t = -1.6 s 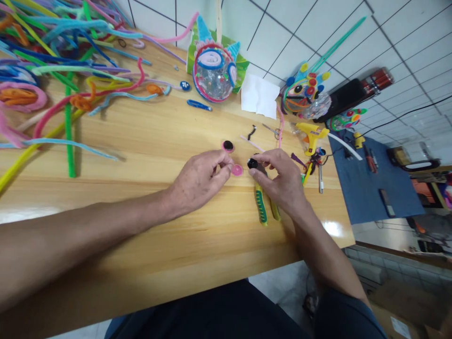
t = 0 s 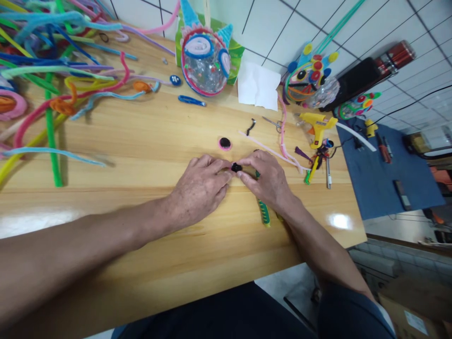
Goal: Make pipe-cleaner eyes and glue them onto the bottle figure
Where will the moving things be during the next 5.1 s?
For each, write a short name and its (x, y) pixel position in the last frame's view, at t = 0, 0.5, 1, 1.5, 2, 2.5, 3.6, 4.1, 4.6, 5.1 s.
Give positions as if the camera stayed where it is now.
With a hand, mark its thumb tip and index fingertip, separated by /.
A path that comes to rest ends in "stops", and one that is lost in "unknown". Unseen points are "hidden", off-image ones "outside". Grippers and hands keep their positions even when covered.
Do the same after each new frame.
left hand: (226, 182)/(233, 178) (225, 181)/(230, 181) (227, 181)/(232, 177) (224, 176)/(231, 177) (240, 174)/(242, 170) (243, 173)/(242, 174) (244, 177)/(242, 176) (232, 160)/(232, 159) (213, 136)/(212, 134) (227, 179)/(236, 164)
right hand: (239, 170)/(235, 166) (244, 170)/(241, 164) (239, 170)/(236, 165) (236, 172)/(236, 165) (243, 173)/(242, 165) (243, 175)/(245, 163) (239, 176)/(240, 163) (235, 178)/(235, 173) (252, 169)/(248, 164) (258, 165)/(258, 162)

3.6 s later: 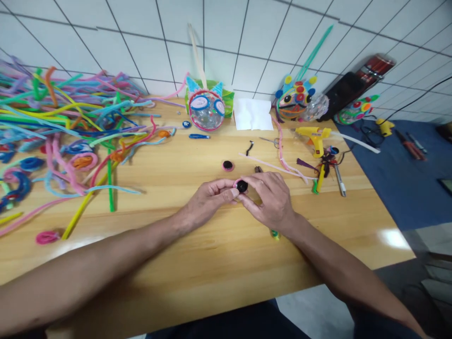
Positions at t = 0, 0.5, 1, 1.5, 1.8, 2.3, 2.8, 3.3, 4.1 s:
black pipe-cleaner coil: (242, 186) (238, 190) (233, 190) stops
pink pipe-cleaner coil: (239, 186) (236, 190) (212, 181) stops
left hand: (242, 192)/(243, 191) (230, 179)/(233, 178) (214, 163)/(215, 161) (232, 195)/(238, 181) (231, 193)/(238, 179) (232, 193)/(238, 181) (232, 195)/(231, 191) (233, 194)/(234, 188) (229, 197)/(226, 193)
right hand: (241, 192)/(238, 181) (237, 193)/(236, 189) (250, 185)/(246, 181) (256, 180)/(255, 178) (263, 173)/(261, 177) (266, 172)/(265, 180) (266, 173)/(263, 178) (255, 179)/(251, 176) (257, 172)/(256, 177)

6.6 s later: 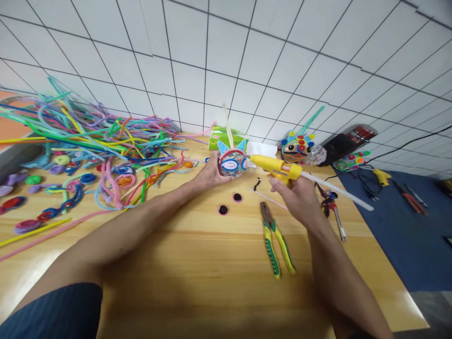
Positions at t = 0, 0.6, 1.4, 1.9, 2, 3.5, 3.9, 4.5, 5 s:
yellow hot glue gun: (278, 168) (262, 177) (261, 177) (260, 177) (261, 177) (271, 168) (305, 159) (305, 170) (305, 179)
right hand: (271, 179)/(271, 184) (259, 186)/(258, 176) (259, 186)/(258, 177) (259, 186)/(257, 176) (259, 186)/(258, 176) (264, 179)/(262, 176) (292, 170)/(290, 171) unknown

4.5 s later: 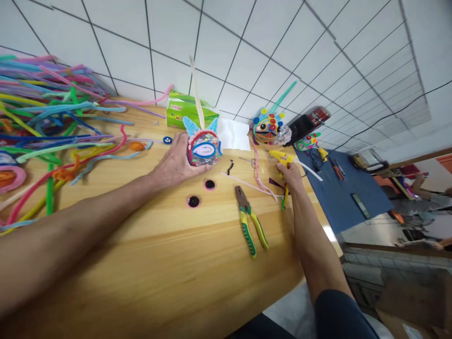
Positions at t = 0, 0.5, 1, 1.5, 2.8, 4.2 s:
black pipe-cleaner coil: (194, 202) (194, 202) (194, 204) (223, 157) (203, 206) (203, 206)
pink pipe-cleaner coil: (193, 202) (193, 202) (192, 205) (221, 157) (202, 206) (202, 206)
black and pink pipe-cleaner eye: (210, 185) (210, 185) (210, 185) (210, 185) (210, 185) (213, 153)

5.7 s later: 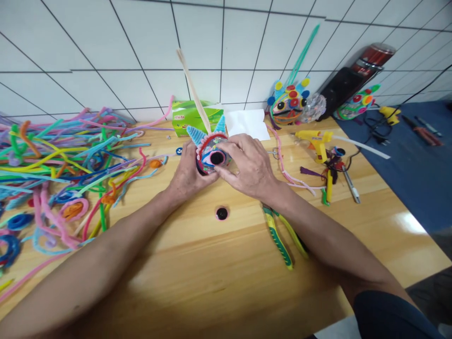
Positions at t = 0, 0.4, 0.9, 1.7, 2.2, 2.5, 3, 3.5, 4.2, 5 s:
black and pink pipe-cleaner eye: (217, 158) (220, 159) (219, 160) (215, 157) (215, 156) (215, 157) (216, 157) (215, 156) (205, 157) (201, 154)
yellow hot glue gun: (316, 138) (316, 138) (316, 138) (316, 138) (316, 138) (316, 138) (316, 138) (316, 138) (315, 131) (268, 142)
left hand: (221, 169)/(208, 143) (223, 172)/(208, 145) (222, 172)/(209, 144) (221, 172)/(205, 147) (222, 171)/(206, 149) (222, 171)/(207, 149) (220, 170)/(207, 146) (222, 174)/(202, 148) (221, 172)/(200, 148) (219, 172)/(204, 142)
right hand: (219, 163)/(214, 151) (219, 162)/(213, 154) (218, 163)/(213, 155) (227, 164)/(223, 150) (220, 162)/(215, 154) (217, 163)/(213, 155) (215, 162)/(212, 155) (270, 169)/(269, 161) (313, 144)/(315, 139) (264, 151)/(268, 143)

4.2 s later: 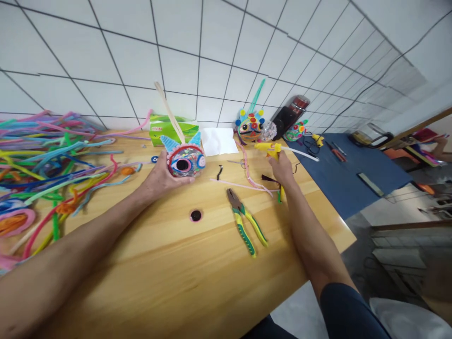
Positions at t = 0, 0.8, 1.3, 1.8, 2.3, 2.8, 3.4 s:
black and pink pipe-cleaner eye: (182, 165) (178, 162) (174, 160) stops
yellow hot glue gun: (270, 148) (236, 153) (229, 156) stops
right hand: (270, 157)/(271, 154) (233, 161)/(236, 155) (231, 163)/(231, 159) stops

